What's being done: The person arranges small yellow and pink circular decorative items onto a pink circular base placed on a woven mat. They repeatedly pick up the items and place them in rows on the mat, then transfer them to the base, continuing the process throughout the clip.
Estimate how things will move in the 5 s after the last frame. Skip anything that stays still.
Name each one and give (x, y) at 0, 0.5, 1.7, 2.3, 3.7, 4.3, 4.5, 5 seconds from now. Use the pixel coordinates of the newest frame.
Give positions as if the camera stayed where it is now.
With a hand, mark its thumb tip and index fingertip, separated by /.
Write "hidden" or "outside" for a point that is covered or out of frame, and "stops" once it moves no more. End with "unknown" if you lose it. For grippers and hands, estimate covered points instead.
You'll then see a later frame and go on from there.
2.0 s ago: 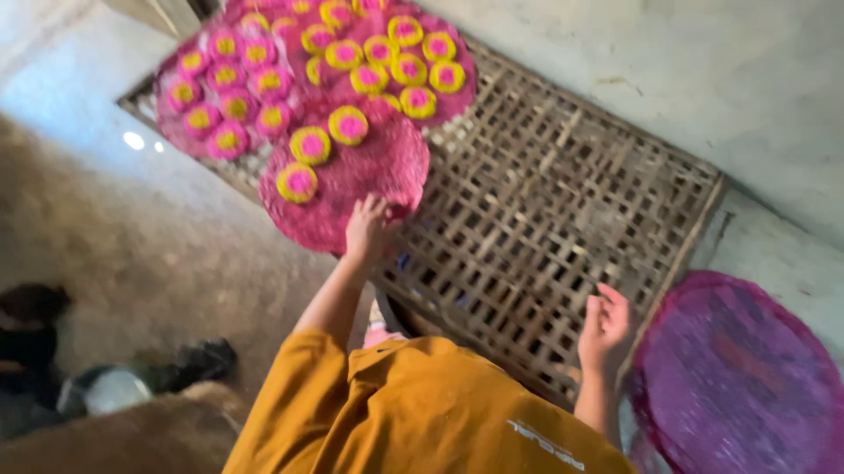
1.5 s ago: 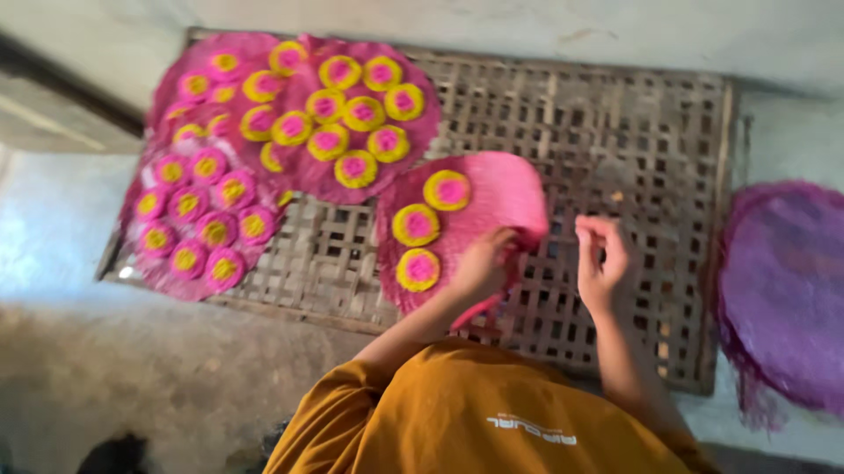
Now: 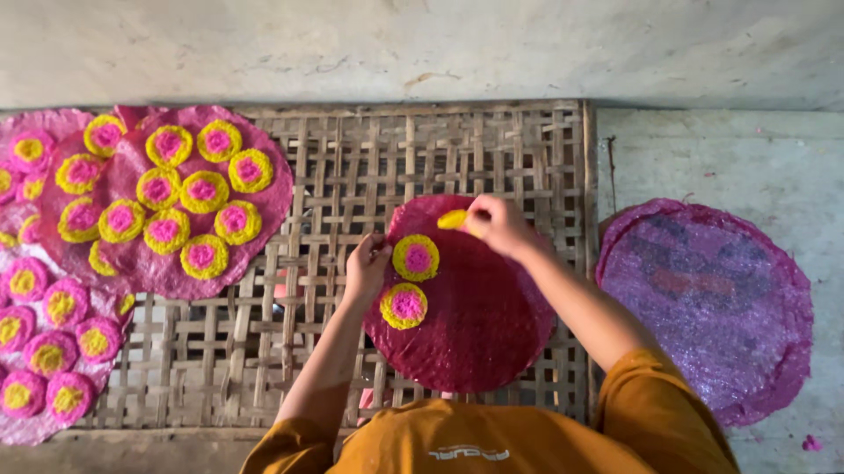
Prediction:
dark pink round mesh sheet: (459, 295) (459, 283) (425, 268) (434, 255) (437, 243) (716, 233) (697, 265) (676, 266)
yellow disc with pink center: (455, 220) (558, 108) (564, 105) stops
yellow disc with pink center: (415, 258) (415, 258) (564, 166) (566, 140) stops
yellow disc with pink center: (404, 305) (404, 305) (404, 305) (401, 279) (555, 182) (572, 176) stops
left hand: (389, 248)/(387, 240) (385, 241)/(382, 233) (350, 266)/(344, 262) (372, 266)/(375, 257) (395, 257)/(398, 242) (452, 277)/(458, 262) (444, 279)/(448, 267) (439, 286)/(444, 273)
right hand: (469, 220)/(472, 219) (572, 105)/(573, 99) (573, 164)/(576, 156) (565, 155)/(585, 141) (527, 185)/(562, 162) (780, 292)/(784, 279) (771, 307)/(777, 296) (735, 322)/(759, 344)

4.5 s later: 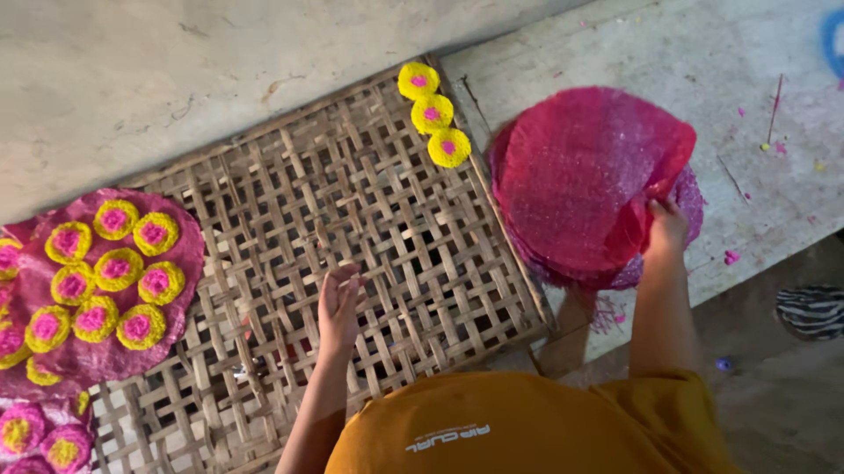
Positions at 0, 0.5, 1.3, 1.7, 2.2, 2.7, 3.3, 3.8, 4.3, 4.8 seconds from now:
dark pink round mesh sheet: (589, 180) (577, 187) (621, 170) stops
pink round mesh sheet: (105, 283) (105, 283) (92, 276) (118, 261) (288, 311) (330, 304) stops
yellow disc with pink center: (115, 219) (115, 219) (115, 219) (90, 214) (233, 267) (283, 270) (377, 204) (447, 166) (436, 164) (436, 164)
yellow disc with pink center: (156, 233) (156, 233) (156, 233) (149, 219) (321, 265) (359, 260) (359, 260) (359, 260) (359, 260) (403, 250)
yellow disc with pink center: (161, 282) (161, 282) (161, 282) (167, 260) (357, 309) (390, 311) stops
yellow disc with pink center: (117, 269) (117, 269) (117, 269) (109, 255) (287, 304) (334, 301) stops
yellow disc with pink center: (140, 327) (140, 327) (140, 327) (144, 306) (341, 355) (382, 353) stops
yellow disc with pink center: (69, 242) (69, 242) (69, 242) (56, 230) (231, 281) (284, 275) stops
yellow disc with pink center: (48, 328) (48, 328) (48, 328) (43, 306) (226, 369) (282, 360) stops
yellow disc with pink center: (72, 283) (72, 283) (72, 283) (58, 270) (239, 324) (297, 315) stops
yellow disc with pink center: (95, 319) (95, 319) (95, 319) (96, 297) (270, 350) (330, 345) stops
left hand: (354, 283)/(355, 270) (355, 291)/(357, 278) (181, 304)/(156, 296) (180, 277)/(174, 277) (309, 332)/(310, 318) (300, 286)/(298, 270) (361, 183)/(372, 187) (437, 163)/(432, 155) (344, 261)/(331, 244) (400, 245)/(388, 231)
right hand: (650, 193)/(651, 181) (632, 217)/(659, 228) (551, 224)/(588, 212) (383, 279)/(386, 259) (383, 310)/(383, 297) (346, 328)/(341, 319) (408, 219)/(410, 207) (465, 162)/(468, 156) (386, 258)/(385, 247) (394, 260)/(400, 247)

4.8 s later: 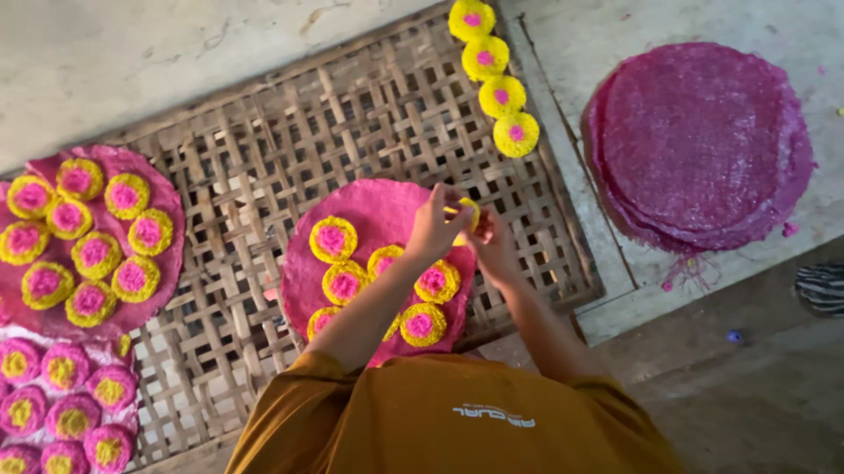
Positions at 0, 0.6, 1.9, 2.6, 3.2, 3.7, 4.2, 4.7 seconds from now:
yellow disc with pink center: (464, 217) (524, 173) stops
yellow disc with pink center: (437, 280) (437, 280) (544, 199) stops
yellow disc with pink center: (386, 263) (386, 263) (386, 263) (466, 265) (559, 235) (549, 246) stops
yellow disc with pink center: (422, 325) (422, 325) (422, 325) (422, 325) (422, 325) (422, 325) (446, 329) (557, 297)
left hand: (471, 211)/(457, 196) (431, 282)/(427, 257) (446, 235)/(444, 225) (476, 284)/(464, 251) (549, 233)/(551, 215) (449, 310)/(454, 274) (444, 336)/(445, 298) (456, 306)/(452, 295)
right hand: (461, 227)/(467, 214) (536, 168)/(545, 147) (552, 191)/(558, 177) (474, 262)/(460, 257) (574, 231)/(581, 219) (547, 264)/(559, 248) (460, 354)/(456, 347) (567, 305)/(564, 290)

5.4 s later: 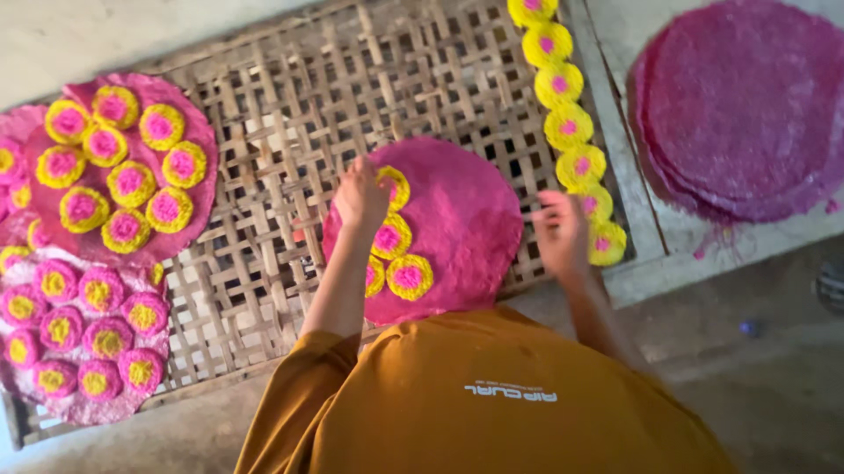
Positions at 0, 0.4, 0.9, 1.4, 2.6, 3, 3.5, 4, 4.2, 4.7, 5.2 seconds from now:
pink round mesh sheet: (423, 233) (423, 233) (423, 233) (479, 195) (399, 147) (411, 130) (401, 101) (383, 127) (397, 104) (388, 120) (411, 111)
yellow disc with pink center: (389, 188) (423, 177) (514, 1) outside outside stops
yellow disc with pink center: (372, 276) (372, 276) (372, 276) (372, 276) (507, 13) outside stops
yellow disc with pink center: (389, 237) (389, 237) (389, 237) (389, 237) (360, 142) (377, 120) (480, 73) (524, 36) (515, 15) stops
yellow disc with pink center: (409, 276) (409, 276) (409, 276) (409, 276) (387, 183) (389, 168) (399, 151) (384, 163) (418, 126) (511, 89) (521, 53)
left hand: (387, 181)/(369, 172) (408, 155)/(395, 151) (416, 149)/(402, 130) (397, 187)/(387, 183) (320, 150)/(314, 151) (341, 122)/(346, 117) (327, 123)/(326, 119) (344, 175)/(346, 175) (389, 150)/(395, 145) (346, 173)/(336, 161) (398, 149)/(402, 140)
right hand: (533, 213)/(543, 196) (427, 173)/(428, 168) outside outside (514, 1)/outside (464, 15)/outside (483, 70)/(486, 66) (532, 25)/(539, 5) (444, 119)/(442, 116) (518, 85)/(524, 76) (472, 106)/(470, 76)

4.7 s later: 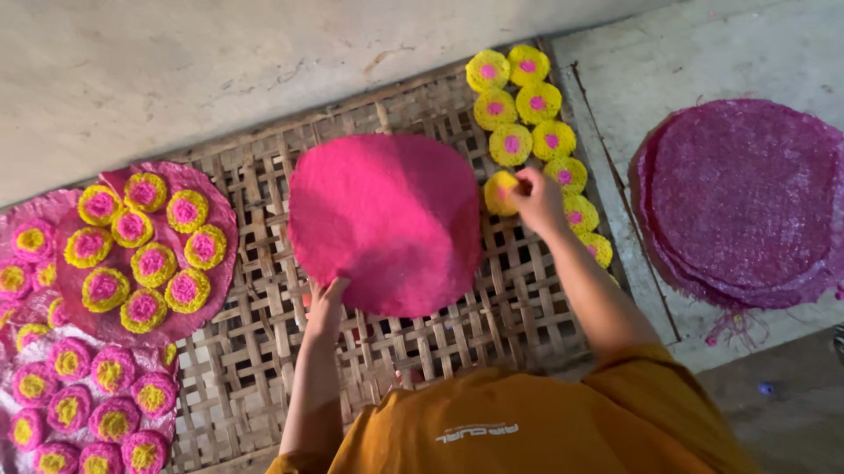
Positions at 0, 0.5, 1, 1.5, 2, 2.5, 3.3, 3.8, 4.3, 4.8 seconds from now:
pink round mesh sheet: (385, 224) (407, 235) (727, 158) (709, 203) stops
pink round mesh sheet: (145, 255) (145, 255) (145, 255) (145, 255) (163, 230) (239, 273) (377, 308) stops
yellow disc with pink center: (502, 194) (506, 171) stops
yellow disc with pink center: (204, 246) (204, 246) (204, 246) (204, 246) (204, 246) (276, 244) (392, 265) (477, 216) (517, 206) (521, 204)
yellow disc with pink center: (187, 211) (187, 211) (187, 211) (187, 211) (187, 211) (253, 228) (365, 261) (365, 261) (365, 261) (389, 241)
yellow disc with pink center: (187, 290) (187, 290) (187, 290) (187, 290) (187, 290) (261, 274) (344, 287) (405, 296) stops
yellow disc with pink center: (153, 265) (153, 265) (153, 265) (153, 265) (153, 265) (259, 274) (394, 311) stops
yellow disc with pink center: (145, 192) (145, 192) (145, 192) (145, 192) (145, 192) (200, 233) (319, 280) stops
yellow disc with pink center: (131, 228) (131, 228) (131, 228) (131, 228) (131, 228) (208, 263) (347, 314) stops
yellow disc with pink center: (99, 204) (99, 204) (99, 204) (99, 204) (99, 204) (163, 265) (301, 327) stops
yellow disc with pink center: (87, 246) (87, 246) (87, 246) (87, 246) (87, 246) (172, 305) (335, 357) stops
yellow disc with pink center: (105, 288) (105, 288) (105, 288) (105, 288) (105, 288) (226, 322) (392, 369) stops
left hand: (343, 280)/(335, 264) (389, 268)/(394, 254) (446, 253)/(445, 229) (335, 283)/(320, 267) (241, 283)/(231, 273) (328, 280)/(327, 270) (360, 260)/(347, 244) (353, 267)/(332, 251) (363, 270)/(352, 257) (404, 249)/(394, 237)
right hand: (509, 191)/(514, 182) (457, 236)/(455, 205) (786, 159)/(788, 152) (722, 182)/(774, 167) (354, 286)/(352, 276) (411, 287)/(412, 278) (401, 279)/(397, 271) (492, 214)/(495, 209) (525, 204)/(539, 198) (387, 269)/(400, 248)

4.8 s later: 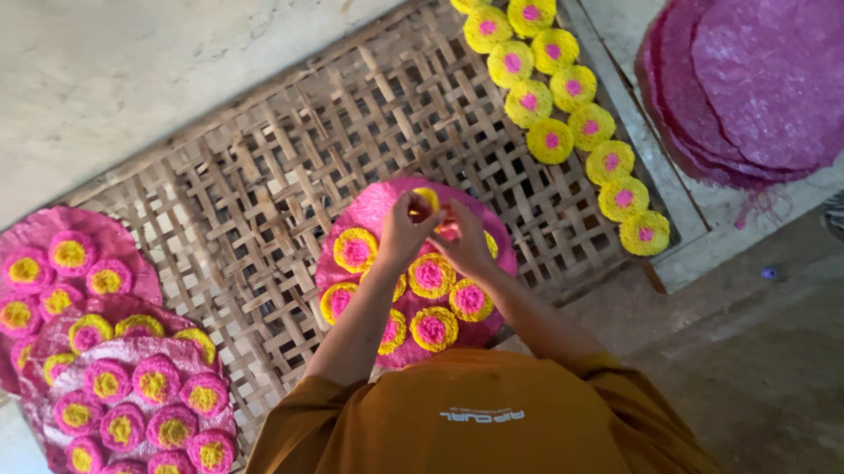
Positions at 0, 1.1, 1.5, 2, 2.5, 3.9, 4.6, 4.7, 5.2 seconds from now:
yellow disc with pink center: (423, 205) (579, 183) stops
yellow disc with pink center: (488, 246) (505, 251) (585, 225) (599, 223) stops
yellow disc with pink center: (471, 299) (471, 299) (471, 299) (481, 305) (542, 307) (628, 256) stops
yellow disc with pink center: (430, 275) (430, 275) (430, 275) (430, 275) (430, 275) (509, 184) (455, 17) (451, 17) (438, 12)
yellow disc with pink center: (355, 250) (355, 250) (355, 250) (355, 250) (355, 250) (355, 250) (355, 250) (372, 176) (374, 191)
left hand: (440, 210)/(427, 201) (514, 260)/(499, 233) (505, 285)/(506, 259) (474, 305)/(477, 284) (516, 274)/(522, 273) (380, 225)/(363, 196) (387, 167)/(371, 146) (382, 182)/(368, 163) (372, 200)/(355, 195)
right hand: (426, 235)/(434, 211) (500, 280)/(505, 250) (588, 230)/(592, 218) (558, 266)/(572, 261) (545, 307)/(542, 298) (514, 183)/(514, 175) (466, 7)/outside (463, 9)/outside (397, 188)/(393, 174)

